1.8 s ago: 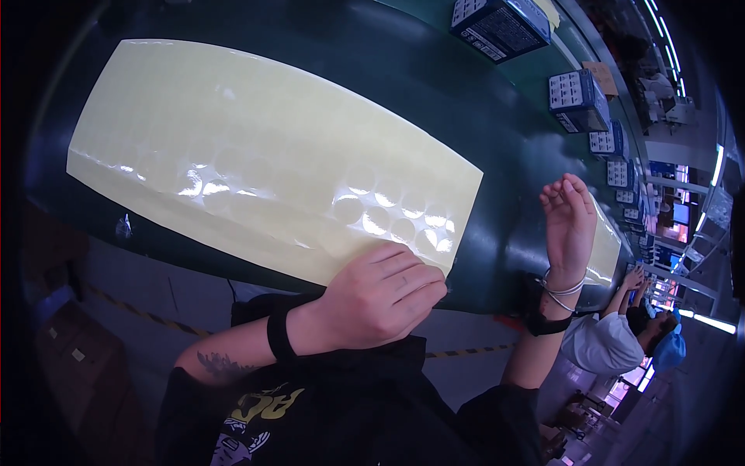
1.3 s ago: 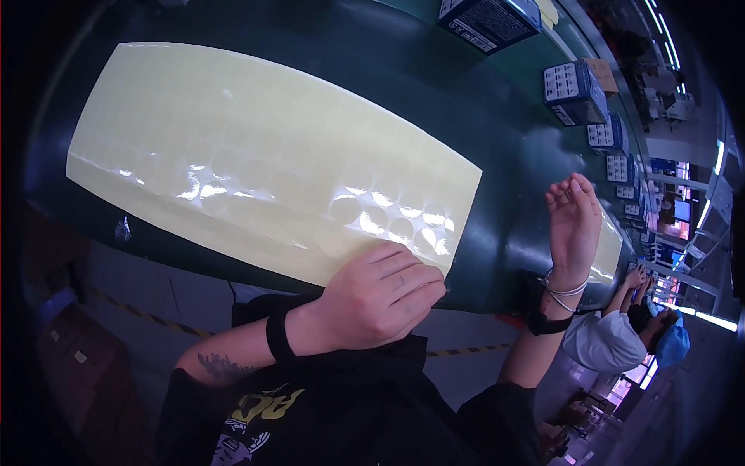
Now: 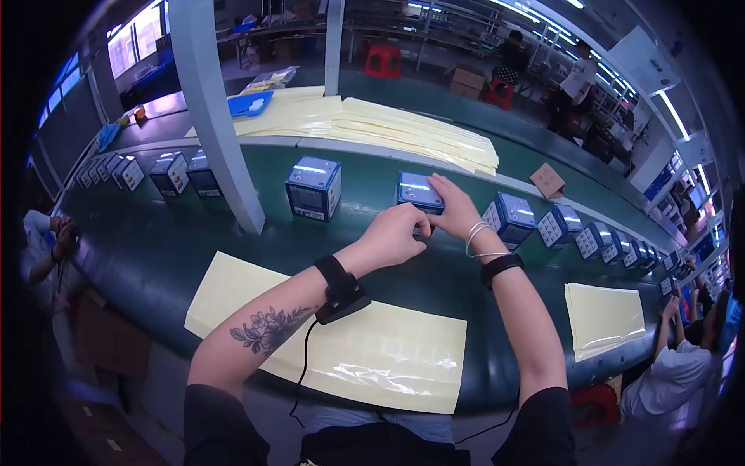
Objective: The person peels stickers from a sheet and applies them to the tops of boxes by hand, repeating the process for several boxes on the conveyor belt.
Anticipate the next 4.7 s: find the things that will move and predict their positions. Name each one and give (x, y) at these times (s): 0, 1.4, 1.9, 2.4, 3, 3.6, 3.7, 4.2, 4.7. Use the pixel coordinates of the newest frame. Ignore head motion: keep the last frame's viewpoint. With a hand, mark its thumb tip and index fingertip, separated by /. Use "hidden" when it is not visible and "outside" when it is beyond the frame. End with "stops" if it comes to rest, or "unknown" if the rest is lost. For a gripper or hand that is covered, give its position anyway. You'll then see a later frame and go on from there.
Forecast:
left hand: (422, 250)/(421, 238) (408, 209)/(411, 201) (404, 213)/(407, 204) (460, 246)/(458, 194) (512, 330)/(526, 253) (498, 363)/(509, 304) (499, 371)/(511, 313) (517, 382)/(534, 333) (514, 385)/(536, 342)
right hand: (427, 215)/(431, 177) (404, 219)/(415, 182) (406, 223)/(416, 185) (439, 223)/(438, 169) (517, 349)/(592, 393) (552, 287)/(609, 315) (549, 280)/(603, 303) (510, 326)/(516, 367) (563, 413)/(579, 450)

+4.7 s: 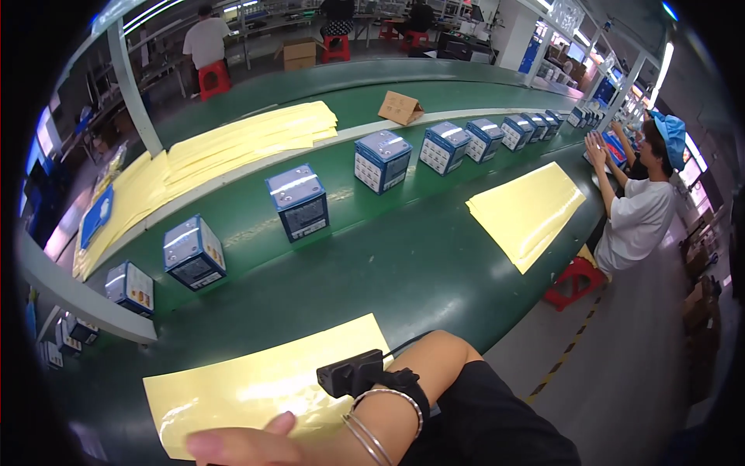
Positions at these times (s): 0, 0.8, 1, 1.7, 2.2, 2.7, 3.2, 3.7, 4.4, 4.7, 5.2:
yellow sticker sheet: (268, 390) (268, 390) (268, 390) (297, 392) (313, 383) (313, 383) (313, 383) (313, 383) (332, 383) (334, 382) (341, 368)
clear round sticker: hidden hidden hidden (391, 385) (394, 397) (308, 213) (296, 197) hidden hidden hidden hidden
clear round sticker: hidden hidden hidden hidden hidden hidden hidden hidden hidden (450, 345) (406, 247)
left hand: (384, 395)/(379, 337) outside/(374, 443) (382, 412)/(373, 388) (391, 394)/(388, 389) (390, 402)/(384, 399) (310, 225)/(302, 216) (298, 203)/(290, 196) (292, 213)/(296, 193) (444, 358)/(443, 343) (449, 360)/(450, 350) (412, 259)/(405, 245)

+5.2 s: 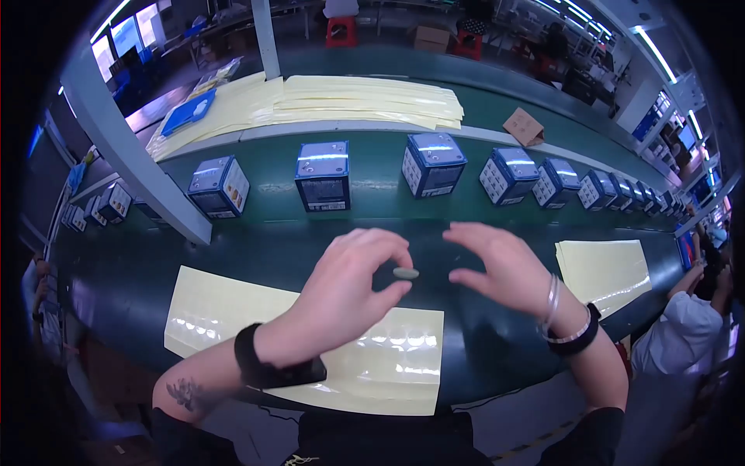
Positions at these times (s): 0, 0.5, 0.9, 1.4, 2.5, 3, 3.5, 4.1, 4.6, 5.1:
yellow sticker sheet: (305, 349) (305, 349) (305, 349) (305, 349) (346, 358) (352, 356) (353, 344) (359, 348) (365, 350) (369, 350)
clear round sticker: (405, 273) (451, 152) (444, 151) hidden hidden hidden hidden hidden hidden hidden
left hand: (406, 289)/(404, 271) (449, 177)/(446, 170) (447, 170)/(448, 161) (442, 184)/(457, 156) (437, 392)/(442, 377) (438, 391)/(446, 382) (430, 390)/(439, 385) (440, 394)/(446, 389) (448, 395)/(453, 391) (458, 392)/(462, 392)
right hand: (460, 284)/(452, 236) (451, 178)/(447, 151) (450, 181)/(445, 154) (459, 183)/(456, 152) (444, 403)/(448, 375) (447, 397)/(455, 380) (444, 397)/(450, 372) (452, 396)/(458, 372) (461, 395)/(467, 372) (467, 393)/(475, 365)

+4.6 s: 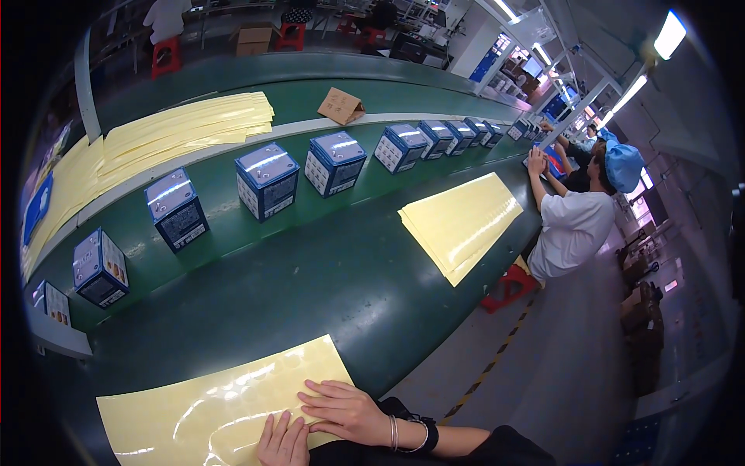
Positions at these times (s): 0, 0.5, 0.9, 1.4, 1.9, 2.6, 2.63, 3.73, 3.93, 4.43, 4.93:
yellow sticker sheet: (231, 408) (232, 407) (231, 408) (250, 389) (250, 389) (250, 389) (250, 389) (267, 390) (273, 392) (278, 388) (293, 363)
clear round sticker: hidden hidden (308, 417) (255, 293) (265, 181) hidden hidden hidden hidden hidden hidden
clear round sticker: hidden hidden hidden hidden hidden hidden hidden hidden hidden (384, 357) (338, 188)
left hand: (304, 433)/(304, 429) (308, 429)/(308, 430) (306, 426)/(304, 425) (257, 305)/(247, 294) (269, 197)/(264, 190) (265, 190)/(270, 178) (263, 191)/(269, 178) (374, 373)/(365, 350) (375, 368)/(369, 350) (381, 370)/(380, 362) (335, 201)/(332, 192)
right hand: (313, 430)/(306, 407) (318, 425)/(307, 399) (322, 418)/(304, 387) (315, 230)/(290, 189) (274, 196)/(268, 167) (273, 200)/(268, 169) (273, 199)/(268, 168) (382, 372)/(367, 328) (384, 373)/(373, 337) (388, 370)/(377, 335) (377, 180)/(366, 133)

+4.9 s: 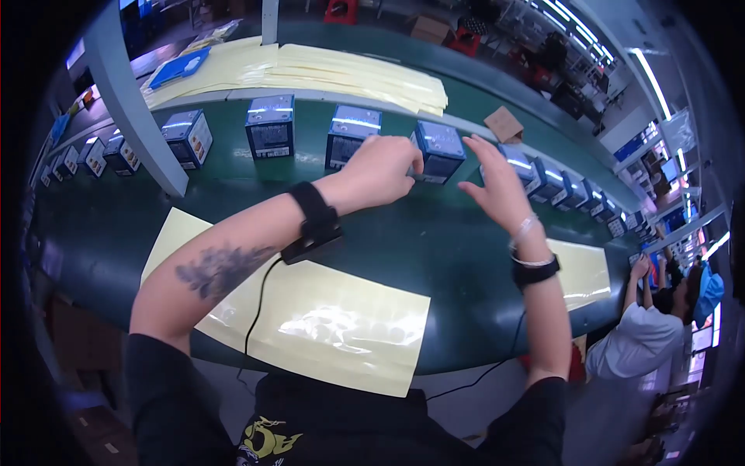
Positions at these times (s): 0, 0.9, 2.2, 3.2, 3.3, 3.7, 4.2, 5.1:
clear round sticker: (418, 176) (443, 158) hidden hidden hidden hidden hidden hidden
left hand: (409, 186)/(411, 177) (439, 165)/(439, 159) (499, 155)/(496, 120) (262, 131)/(491, 17) (387, 179)/(525, 56) (538, 239)/(545, 187) (548, 243)/(556, 204) (570, 245)/(566, 228)
right hand: (462, 190)/(468, 140) (439, 172)/(447, 147) (469, 153)/(487, 113) (648, 329)/(645, 173) (609, 309)/(631, 168) (555, 259)/(599, 189) (557, 262)/(600, 192) (568, 264)/(607, 204)

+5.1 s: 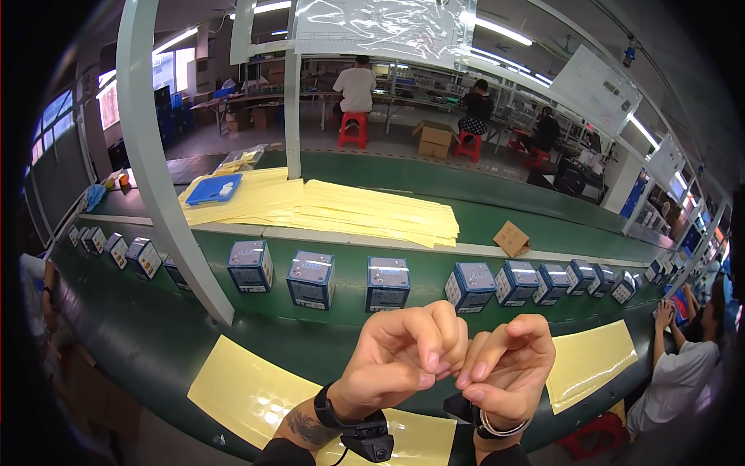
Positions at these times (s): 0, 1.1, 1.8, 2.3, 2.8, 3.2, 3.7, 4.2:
yellow sticker sheet: (300, 408) (300, 408) (300, 408) (300, 408) (300, 408) (300, 408) (300, 408) (366, 438)
left hand: (439, 383)/(417, 370) (489, 377)/(498, 372) (491, 375)/(522, 361) (499, 372)/(527, 359) (509, 368)/(534, 358) (513, 371)/(541, 360) outside outside/(416, 453)
right hand: (461, 396)/(509, 323) (486, 385)/(514, 379) (559, 358)/(521, 381) (565, 356)/(528, 379) (573, 351)/(536, 375) (578, 352)/(543, 375) (634, 440)/(632, 437) (500, 459)/(498, 451)

